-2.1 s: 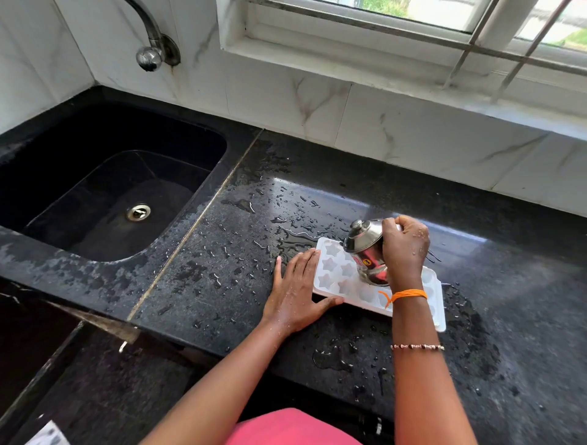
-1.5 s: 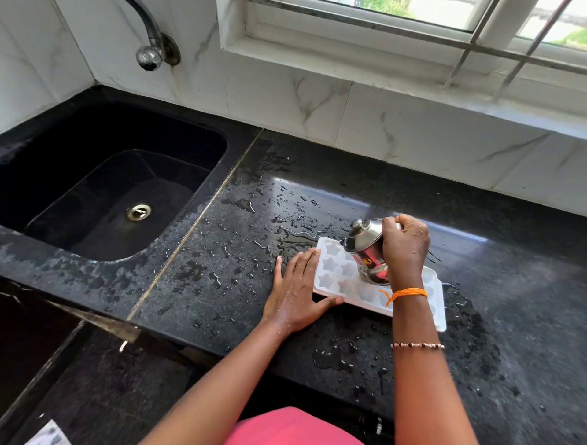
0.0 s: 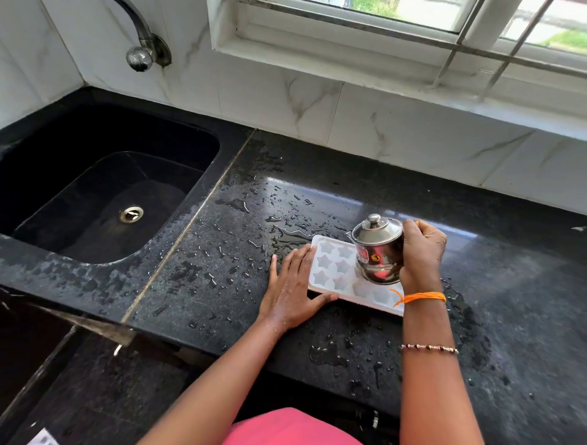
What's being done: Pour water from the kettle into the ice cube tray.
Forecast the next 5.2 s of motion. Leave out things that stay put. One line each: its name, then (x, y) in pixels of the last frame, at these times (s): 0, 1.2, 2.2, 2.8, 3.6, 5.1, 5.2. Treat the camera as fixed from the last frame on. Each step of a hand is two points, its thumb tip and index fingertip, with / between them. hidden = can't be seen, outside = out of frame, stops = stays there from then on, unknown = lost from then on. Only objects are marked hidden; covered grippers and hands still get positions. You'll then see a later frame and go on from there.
small steel kettle with lid and red label: (378, 250) (382, 255) (383, 255) (384, 255) (408, 262) stops
left hand: (337, 293)/(312, 244) (338, 303)/(340, 274) (337, 303)/(340, 273) (336, 304)/(339, 274) (361, 314)/(361, 285) (356, 306)/(360, 285) (356, 306)/(360, 285)
right hand: (400, 226)/(407, 235) (403, 225)/(398, 237) (404, 224)/(398, 236) (405, 223)/(402, 236) (432, 236)/(436, 247) (426, 233)/(423, 244) (426, 234)/(428, 247)

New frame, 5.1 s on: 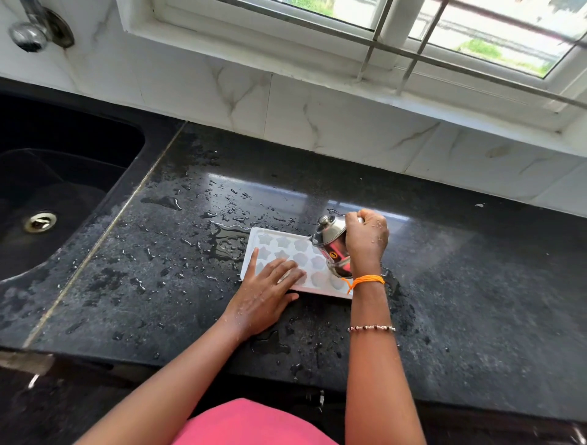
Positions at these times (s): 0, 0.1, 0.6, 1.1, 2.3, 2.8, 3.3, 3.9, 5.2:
small steel kettle with lid and red label: (335, 243) (335, 244) (337, 244) (341, 246) (351, 251) (351, 252) (351, 252) (362, 254) (370, 256)
left hand: (295, 293)/(299, 272) (295, 293)/(298, 272) (294, 293)/(297, 272) (295, 293)/(298, 273) (281, 296)/(304, 276) (281, 295)/(303, 276) (281, 294)/(304, 276) (311, 312)/(320, 279) (324, 307)/(326, 284)
right hand: (352, 216)/(350, 227) (352, 217)/(354, 229) (355, 217)/(351, 227) (359, 220)/(363, 229) (374, 224)/(367, 233) (373, 224)/(366, 233) (374, 225)/(370, 236) (384, 232)/(390, 241) (396, 232)/(390, 245)

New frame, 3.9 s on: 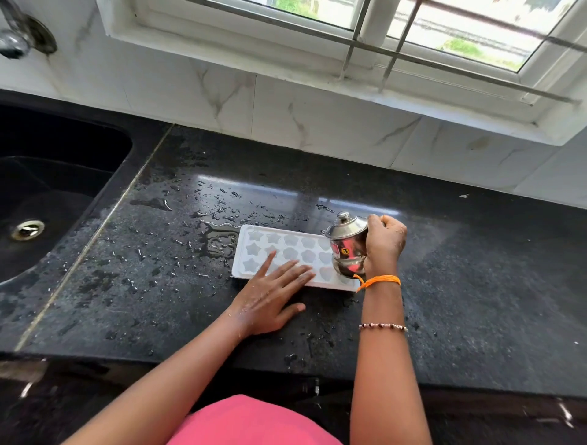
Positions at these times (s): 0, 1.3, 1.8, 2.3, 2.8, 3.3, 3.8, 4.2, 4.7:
small steel kettle with lid and red label: (349, 245) (357, 246) (359, 244) (368, 247) (377, 251) (374, 252) (374, 251) stops
left hand: (302, 303)/(310, 272) (315, 298)/(317, 276) (315, 298)/(316, 276) (315, 305)/(318, 275) (328, 299)/(327, 277) stops
right hand: (369, 223)/(374, 230) (381, 222)/(375, 234) (384, 220)/(382, 234) (393, 225)/(398, 236) (403, 230)/(404, 241) (394, 234)/(395, 245) stops

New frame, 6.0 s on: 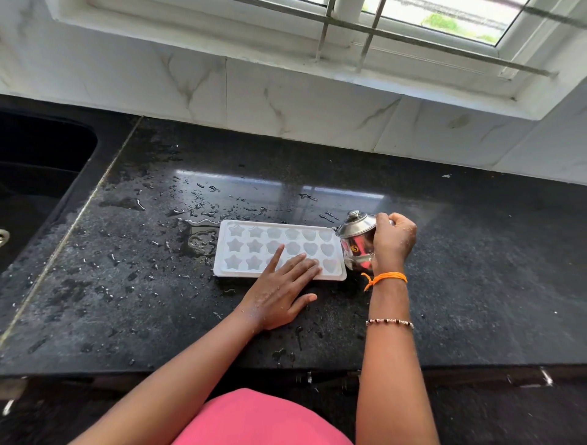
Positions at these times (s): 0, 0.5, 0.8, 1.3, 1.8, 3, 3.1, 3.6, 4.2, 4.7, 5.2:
small steel kettle with lid and red label: (359, 239) (365, 246) (365, 251) (362, 254) (360, 255) (358, 254) (359, 254) (360, 255) (359, 251) (348, 247) (345, 248)
left hand: (314, 293)/(316, 266) (314, 291)/(315, 266) (314, 292)/(315, 266) (314, 292)/(315, 267) (313, 291)/(315, 268) (312, 291)/(315, 267) (313, 291)/(315, 268) (313, 292)/(314, 268) (310, 287)/(304, 261) (308, 285)/(297, 259) (308, 285)/(297, 259)
right hand: (382, 220)/(385, 231) (388, 226)/(395, 236) (388, 231)/(394, 243) (382, 233)/(387, 244) (380, 233)/(382, 244) (379, 232)/(379, 243) (379, 232)/(380, 243) (380, 233)/(381, 242) (376, 229)/(388, 239) (364, 221)/(370, 231) (363, 219)/(366, 232)

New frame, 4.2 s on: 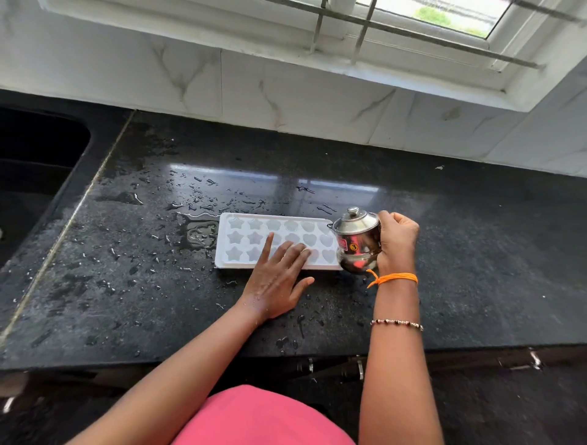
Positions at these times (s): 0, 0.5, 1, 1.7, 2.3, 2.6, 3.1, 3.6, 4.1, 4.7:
small steel kettle with lid and red label: (358, 240) (347, 236) (344, 237) (343, 237) (345, 236) (346, 237) (350, 239) (341, 235) (330, 237) (329, 238)
left hand: (310, 276)/(303, 252) (309, 275)/(296, 250) (308, 275)/(296, 250) (309, 275)/(296, 250) (309, 274)/(297, 250) (309, 275)/(296, 250) (306, 275)/(295, 250) (287, 279)/(279, 253) stops
right hand: (373, 219)/(386, 228) (362, 211)/(369, 220) (361, 209)/(365, 221) (360, 207)/(361, 218) (360, 207)/(363, 218) (362, 208)/(365, 219) (365, 215)/(378, 223) (359, 210)/(371, 220) (340, 208)/(349, 220) (342, 209)/(348, 220)

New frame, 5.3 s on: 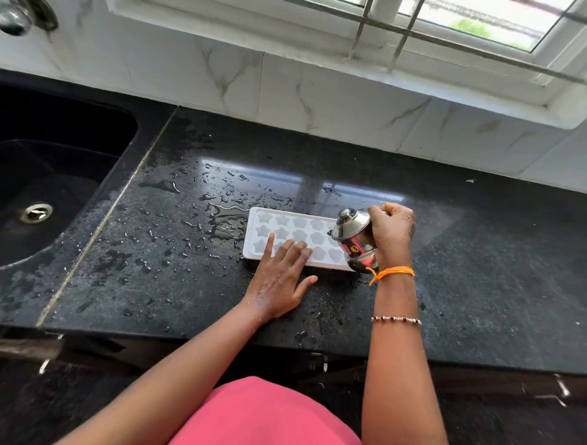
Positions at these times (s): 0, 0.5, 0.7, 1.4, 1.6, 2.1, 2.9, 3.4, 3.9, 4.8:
small steel kettle with lid and red label: (355, 239) (357, 239) (359, 240) (343, 233) (337, 235) (338, 234) (339, 234) (340, 234) (342, 234) (318, 229)
left hand: (313, 276)/(304, 252) (313, 276)/(303, 253) (312, 276)/(304, 252) (292, 272)/(285, 249) (293, 271)/(286, 250) (294, 272)/(286, 250) (294, 273)/(286, 250) (294, 272)/(286, 250) (290, 273)/(282, 247) (275, 265)/(264, 242)
right hand: (372, 212)/(379, 221) (372, 214)/(382, 222) (377, 215)/(387, 224) (358, 208)/(365, 215) (350, 207)/(358, 217) (354, 206)/(357, 215) (354, 205)/(356, 213) (355, 204)/(358, 213) (361, 209)/(371, 217) (330, 200)/(336, 210)

